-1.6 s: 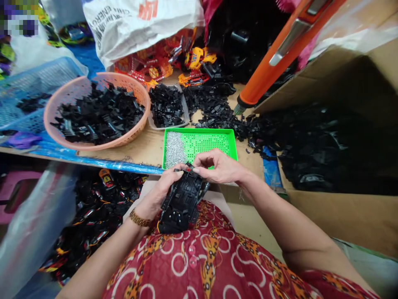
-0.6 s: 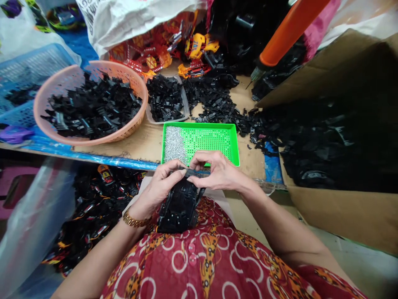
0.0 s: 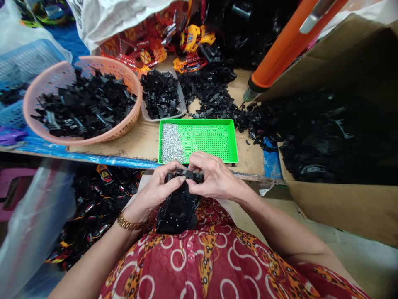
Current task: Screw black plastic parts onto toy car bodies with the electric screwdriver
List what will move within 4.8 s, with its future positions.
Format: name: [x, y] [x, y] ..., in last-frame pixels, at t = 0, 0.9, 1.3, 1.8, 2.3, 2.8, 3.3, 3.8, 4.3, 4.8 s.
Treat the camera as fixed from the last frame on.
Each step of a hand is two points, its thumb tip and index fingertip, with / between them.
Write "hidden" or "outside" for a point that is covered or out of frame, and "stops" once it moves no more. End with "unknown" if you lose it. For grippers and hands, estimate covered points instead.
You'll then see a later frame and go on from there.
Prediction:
black toy car body with orange trim: [178, 205] [181, 205] [181, 205] [183, 208] [180, 206] [179, 205] [170, 196] [166, 189] [168, 197] [175, 188]
orange electric screwdriver: [289, 42] [289, 42] [289, 42] [289, 42] [289, 42] [289, 42] [289, 42] outside [300, 36] [299, 56]
left hand: [189, 178]/[187, 179] [192, 179]/[191, 178] [191, 180]/[191, 178] [194, 183]/[194, 182] [189, 182]/[188, 180] [184, 178]/[188, 167] [173, 168]/[175, 160] [167, 165]/[168, 163] [175, 167]/[173, 164] [182, 161]/[181, 160]
right hand: [190, 180]/[195, 176] [197, 183]/[203, 179] [199, 182]/[205, 179] [200, 185]/[208, 176] [195, 177]/[198, 176] [195, 171]/[198, 172] [266, 113]/[279, 102] [267, 58]/[282, 37] [244, 72]/[246, 59] [244, 80]/[249, 75]

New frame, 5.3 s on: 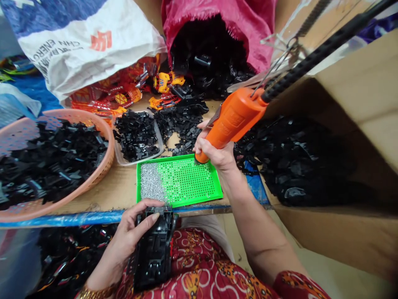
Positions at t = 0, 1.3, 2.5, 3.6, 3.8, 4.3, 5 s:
black toy car body with orange trim: [154, 252] [156, 256] [164, 256] [161, 260] [159, 263] [157, 252] [156, 235]
orange electric screwdriver: [230, 124] [243, 122] hidden hidden [265, 188] [278, 110] [264, 97]
left hand: [160, 212]/[162, 208] [159, 216]/[163, 208] [161, 227]/[171, 215] [158, 227]/[166, 208] [157, 228]/[171, 213] [150, 210]/[165, 204] [137, 202]/[152, 203]

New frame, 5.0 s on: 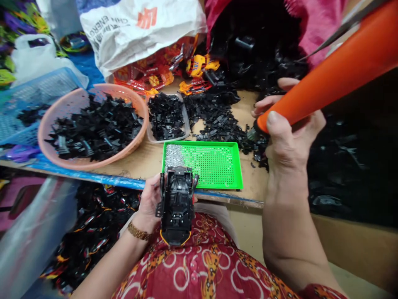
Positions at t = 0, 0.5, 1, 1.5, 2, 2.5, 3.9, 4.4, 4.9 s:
black toy car body with orange trim: [177, 205] [173, 204] [159, 205] [154, 202] [157, 212] [168, 222] [180, 230] [180, 230] [179, 227]
orange electric screwdriver: [333, 75] [300, 36] stops
small black plastic part: hidden hidden hidden hidden [171, 155] [184, 169] [191, 199] stops
left hand: [164, 174]/[176, 178] [163, 169]/[181, 175] [150, 171]/[177, 181] [148, 168]/[170, 182] [154, 177]/[167, 164] [165, 188]/[180, 166] [178, 199]/[188, 196] [185, 196]/[185, 201] [183, 192]/[184, 199]
right hand: [268, 114]/[277, 86] [241, 147]/[243, 143] [184, 125]/[180, 125] [179, 125]/[179, 127] [172, 157]/[174, 156] [189, 167]/[184, 162] [197, 208]/[195, 210] [195, 208]/[195, 211] [196, 204]/[196, 208]

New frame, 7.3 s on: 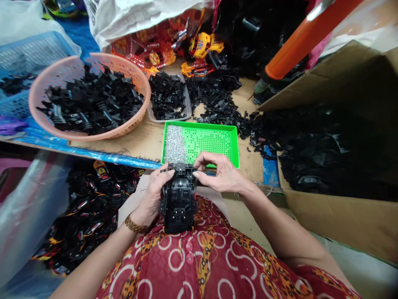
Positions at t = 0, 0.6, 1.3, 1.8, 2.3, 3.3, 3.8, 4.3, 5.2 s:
black toy car body with orange trim: [179, 199] [178, 205] [180, 204] [180, 200] [185, 191] [184, 189] [183, 193] [184, 195] [184, 200]
orange electric screwdriver: [306, 35] [306, 35] hidden [348, 53] [310, 64] [279, 76] [282, 78] hidden [286, 127]
left hand: [173, 169]/[172, 166] [184, 175]/[180, 176] [186, 176]/[182, 176] [186, 174]/[183, 173] [191, 166]/[188, 167] [190, 165]/[188, 166] [188, 165]/[187, 164] [191, 170]/[187, 168] [192, 175]/[185, 175]
right hand: [195, 175]/[197, 172] [216, 160]/[219, 163] [274, 69]/[294, 47] [245, 108]/[253, 84] [245, 96]/[254, 81] [228, 102]/[238, 95] [228, 104]/[242, 90] [275, 102]/[293, 71] [203, 167]/[211, 157]

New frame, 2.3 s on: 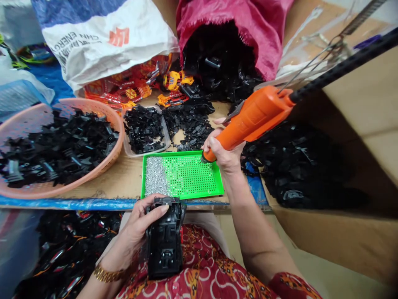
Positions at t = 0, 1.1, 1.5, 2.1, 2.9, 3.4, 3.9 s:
black toy car body with orange trim: [165, 238] [164, 236] [164, 238] [165, 243] [164, 251] [165, 252] [166, 253]
orange electric screwdriver: [249, 122] [233, 123] [235, 123] [281, 157] [230, 206] [236, 213] [242, 222]
left hand: [170, 207]/[169, 204] [169, 205]/[169, 203] [167, 205]/[169, 199] [169, 212]/[168, 205] [170, 219]/[165, 216] [171, 218]/[167, 219] [172, 219]/[169, 217]
right hand: [209, 136]/[217, 118] [198, 137]/[208, 127] [199, 137]/[210, 123] [221, 167]/[235, 130] [169, 227]/[176, 216] unknown

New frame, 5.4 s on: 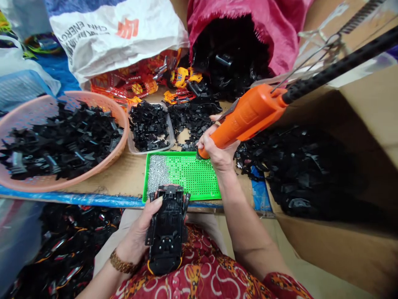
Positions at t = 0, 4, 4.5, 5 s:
black toy car body with orange trim: [167, 230] [167, 248] hidden hidden
orange electric screwdriver: [244, 119] [259, 198] [272, 190] [274, 204]
left hand: [168, 197]/[179, 201] [166, 202]/[167, 187] unknown
right hand: [202, 135]/[214, 120] [173, 229]/[179, 222] [165, 225]/[167, 213] [222, 214]/[231, 165]

